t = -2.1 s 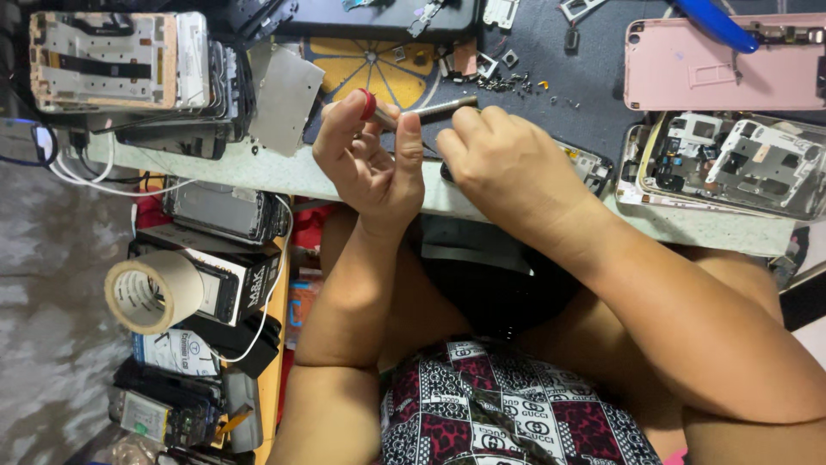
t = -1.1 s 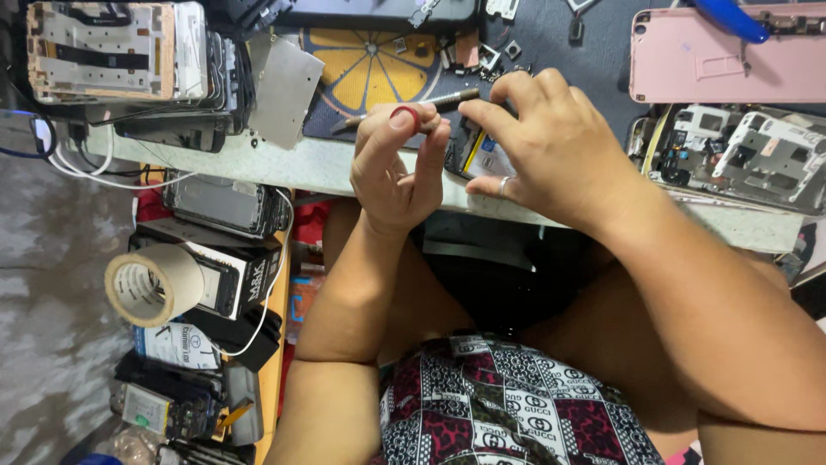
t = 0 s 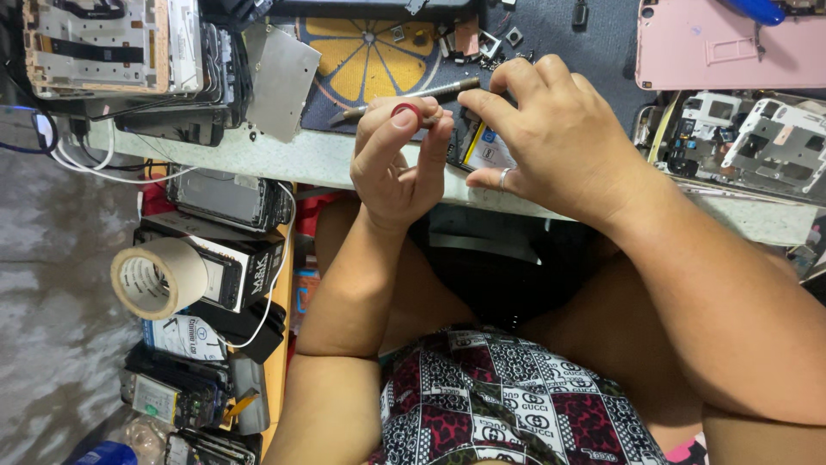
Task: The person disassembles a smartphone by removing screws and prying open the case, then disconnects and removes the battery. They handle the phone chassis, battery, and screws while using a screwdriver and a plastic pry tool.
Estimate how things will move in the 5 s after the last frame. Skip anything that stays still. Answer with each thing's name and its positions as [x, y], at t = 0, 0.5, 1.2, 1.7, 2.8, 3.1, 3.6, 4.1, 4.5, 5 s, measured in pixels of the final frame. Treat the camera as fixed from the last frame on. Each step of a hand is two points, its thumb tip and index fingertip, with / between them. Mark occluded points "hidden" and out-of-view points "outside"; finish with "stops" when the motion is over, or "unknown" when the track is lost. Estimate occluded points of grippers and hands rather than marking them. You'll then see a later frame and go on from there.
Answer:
red-capped precision screwdriver: [418, 120] [421, 119] [432, 117] [429, 115] [417, 103] [396, 101] [368, 102] [346, 100] stops
left hand: [442, 121]/[406, 111] [447, 119]/[411, 109] [461, 115]/[423, 95] [460, 114]/[421, 96] [446, 110]/[384, 81] [430, 101]/[344, 73] [398, 101]/[291, 83] [365, 100]/[268, 91] [364, 95]/[266, 88] [363, 92]/[265, 85]
right hand: [477, 187]/[467, 95] [477, 187]/[470, 97] [475, 186]/[468, 99] [477, 185]/[467, 99] [476, 183]/[466, 96] [473, 179]/[469, 94] [468, 131]/[471, 130] [466, 135]/[468, 131] [463, 130]/[463, 122] [456, 132]/[461, 114]

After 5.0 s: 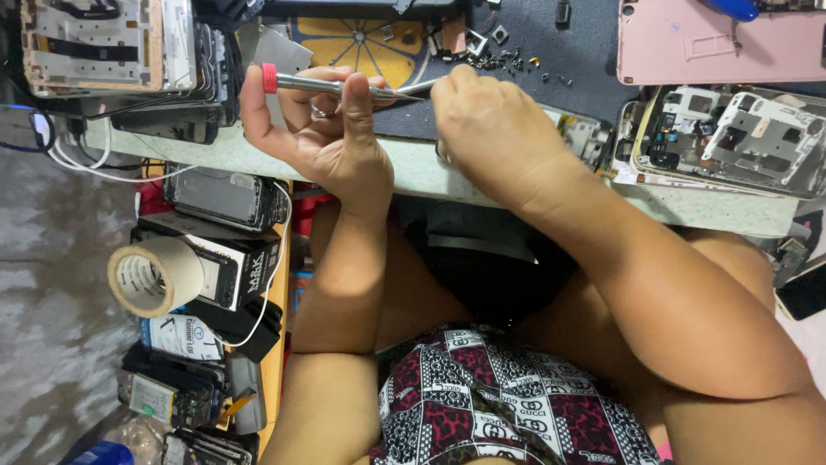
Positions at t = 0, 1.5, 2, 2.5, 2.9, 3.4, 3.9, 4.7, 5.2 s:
red-capped precision screwdriver: [338, 88] [412, 94] hidden hidden hidden hidden hidden hidden hidden
opened smartphone with battery: [527, 136] [527, 136] [527, 136] [527, 136] [519, 132] stops
metal craft knife pry tool: [398, 93] [398, 93] [398, 93] [390, 98] [368, 96] [382, 150] [424, 182] [436, 184] [456, 180]
black phone speaker module: [452, 125] [452, 125] [452, 125] [452, 125] [456, 104] [451, 98] stops
left hand: [358, 84]/[260, 77] [410, 95]/[343, 67] [400, 73]/[383, 65] [402, 101]/[399, 85] [379, 100]/[354, 87] [421, 122]/[404, 117] [452, 153]/[443, 149] [459, 162]/[453, 157] [468, 165]/[466, 169]
right hand: [451, 126]/[456, 108] [485, 95]/[486, 96] unknown

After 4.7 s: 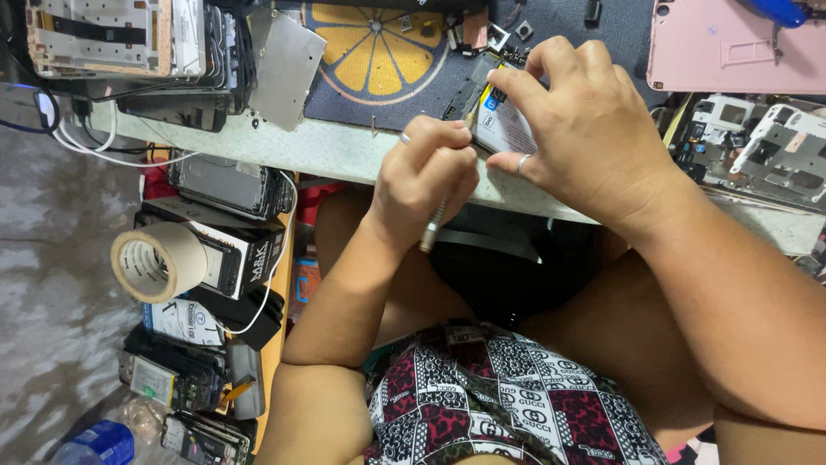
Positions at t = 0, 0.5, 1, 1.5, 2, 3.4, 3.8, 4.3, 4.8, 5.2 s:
opened smartphone with battery: [532, 124] [532, 124] [529, 124] [527, 126] [535, 129] [533, 144] [538, 144] [536, 139] [541, 139] [540, 146]
metal craft knife pry tool: [448, 181] [469, 177] [463, 179] [425, 161] [383, 114] [441, 66] [431, 62] [416, 65] stops
black phone speaker module: [472, 88] [469, 88] [466, 88] [451, 82] [444, 85] [444, 85] [421, 91] [432, 43] outside [391, 24]
left hand: [472, 159]/[466, 153] [481, 162]/[479, 166] [476, 161]/[476, 160] [449, 135]/[440, 133] [385, 98]/[390, 88] [428, 97]/[426, 79] [404, 85]/[433, 67] [417, 48]/[421, 28] [409, 15]/outside [365, 37]/[352, 30]
right hand: [500, 167]/[497, 76] [501, 163]/[498, 74] [499, 166]/[491, 69] [500, 170]/[482, 64] [509, 175]/[496, 83] [510, 149]/[514, 70] [511, 150]/[510, 69] [509, 196]/[508, 105] [525, 189]/[508, 108] [526, 197]/[519, 122]

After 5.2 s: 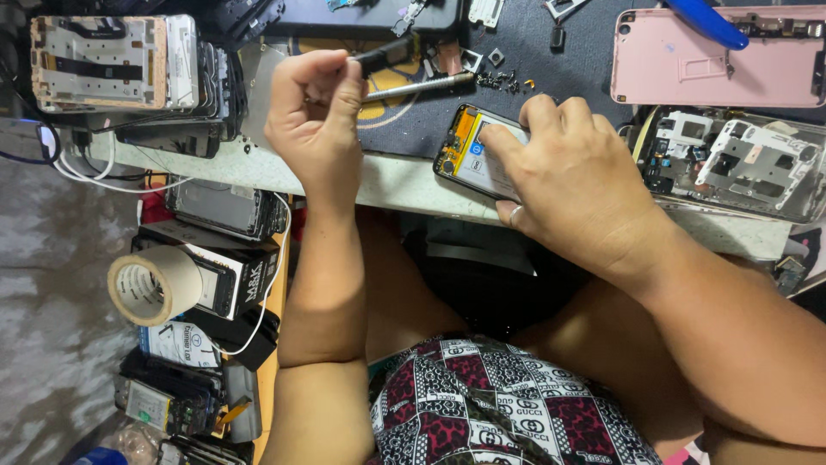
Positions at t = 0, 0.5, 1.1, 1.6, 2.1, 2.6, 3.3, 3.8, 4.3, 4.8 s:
opened smartphone with battery: [519, 163] [522, 156] [524, 152] [525, 147] [527, 150] [523, 147] [518, 150] [482, 104] [486, 71] [497, 62]
metal craft knife pry tool: [403, 90] [403, 90] [391, 98] stops
black phone speaker module: [376, 57] [282, 61] [345, 77] stops
left hand: [353, 67]/[340, 62] [272, 94]/[258, 86] [415, 93]/[403, 77] [454, 116]/[457, 98] [460, 111]/[446, 109] [445, 134]/[453, 116] [491, 199]/[470, 120] [411, 106]/[417, 121] [379, 96]/[424, 99] [394, 95]/[412, 64]
right hand: [510, 210]/[499, 141] [511, 207]/[488, 116] [514, 204]/[496, 131] [516, 202]/[495, 130] [520, 201]/[497, 128] [521, 202]/[496, 131] [522, 199]/[492, 124] [527, 106]/[539, 68] [565, 78]/outside [573, 56]/[571, 24]

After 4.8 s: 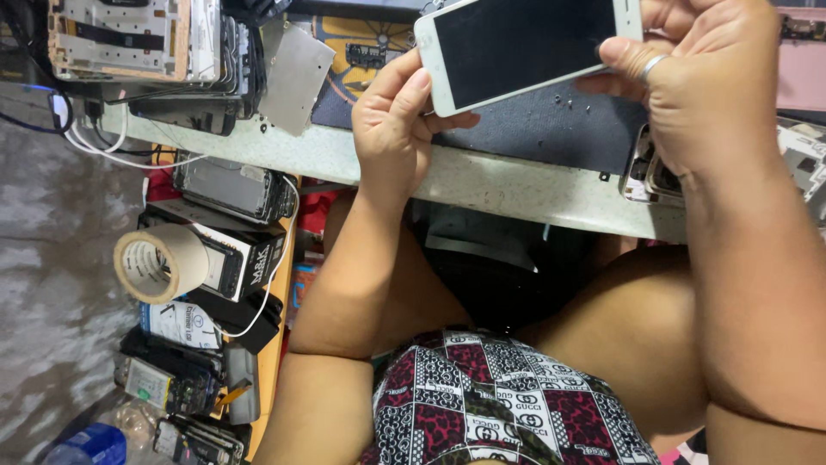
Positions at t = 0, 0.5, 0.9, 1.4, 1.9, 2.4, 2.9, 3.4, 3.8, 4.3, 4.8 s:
opened smartphone with battery: [529, 45] [534, 41] [543, 43] [585, 66] [561, 100] [550, 118] [525, 130] [534, 135] [523, 149] [520, 154] [503, 122]
metal craft knife pry tool: [423, 69] [423, 69] [423, 69] [423, 69] [423, 69] [423, 69] [423, 69] [426, 59] [356, 97] [330, 137] [391, 188]
left hand: [420, 76]/[439, 44] [440, 95]/[422, 35] [485, 126]/[463, 98] [495, 153]/[485, 135] [469, 151]/[461, 134] [443, 168]/[465, 128] [432, 111]/[452, 92] [412, 74]/[421, 62] [402, 91]/[394, 81] [375, 116]/[377, 97] [431, 159]/[426, 151]
right hand: [609, 42]/[611, 8] [623, 24]/[634, 0] [551, 78]/outside [579, 76]/outside [602, 83]/[661, 25] [568, 121]/[623, 51] [523, 144]/[509, 118] [548, 143]/[544, 119] [540, 178]/[536, 149] [535, 203]/[518, 142] [543, 162]/[533, 130]

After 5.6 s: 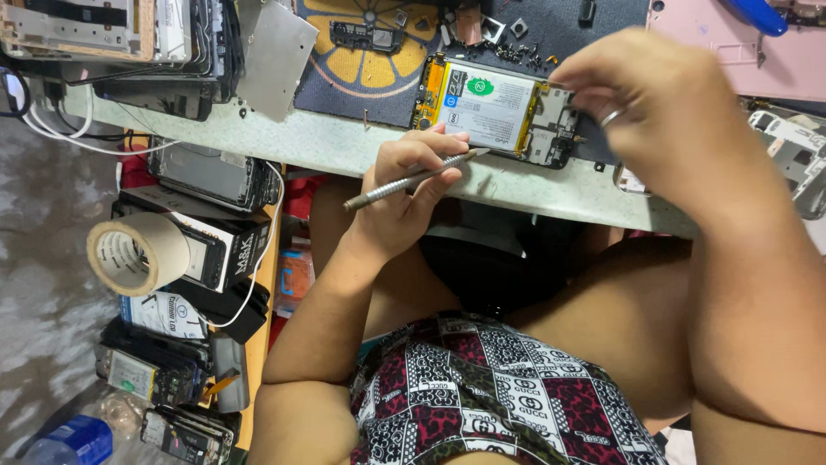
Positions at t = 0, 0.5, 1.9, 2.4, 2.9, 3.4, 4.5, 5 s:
metal craft knife pry tool: [410, 181] [376, 175] [407, 190] [405, 172] [439, 181] [435, 180] [421, 172] [423, 174]
left hand: [457, 174]/[435, 159] [411, 152]/[421, 142] [458, 161]/[450, 146] [453, 140]/[445, 129] [462, 144]/[462, 138] [458, 146]/[456, 140] [444, 128]/[441, 126] [449, 128]/[441, 122]
right hand: [582, 94]/[568, 76] [546, 160]/[521, 146] [560, 88]/[554, 95] [510, 118]/[514, 91] [505, 112]/[515, 79] [506, 99]/[517, 85] [479, 98]/[494, 102] [478, 108]/[485, 112]

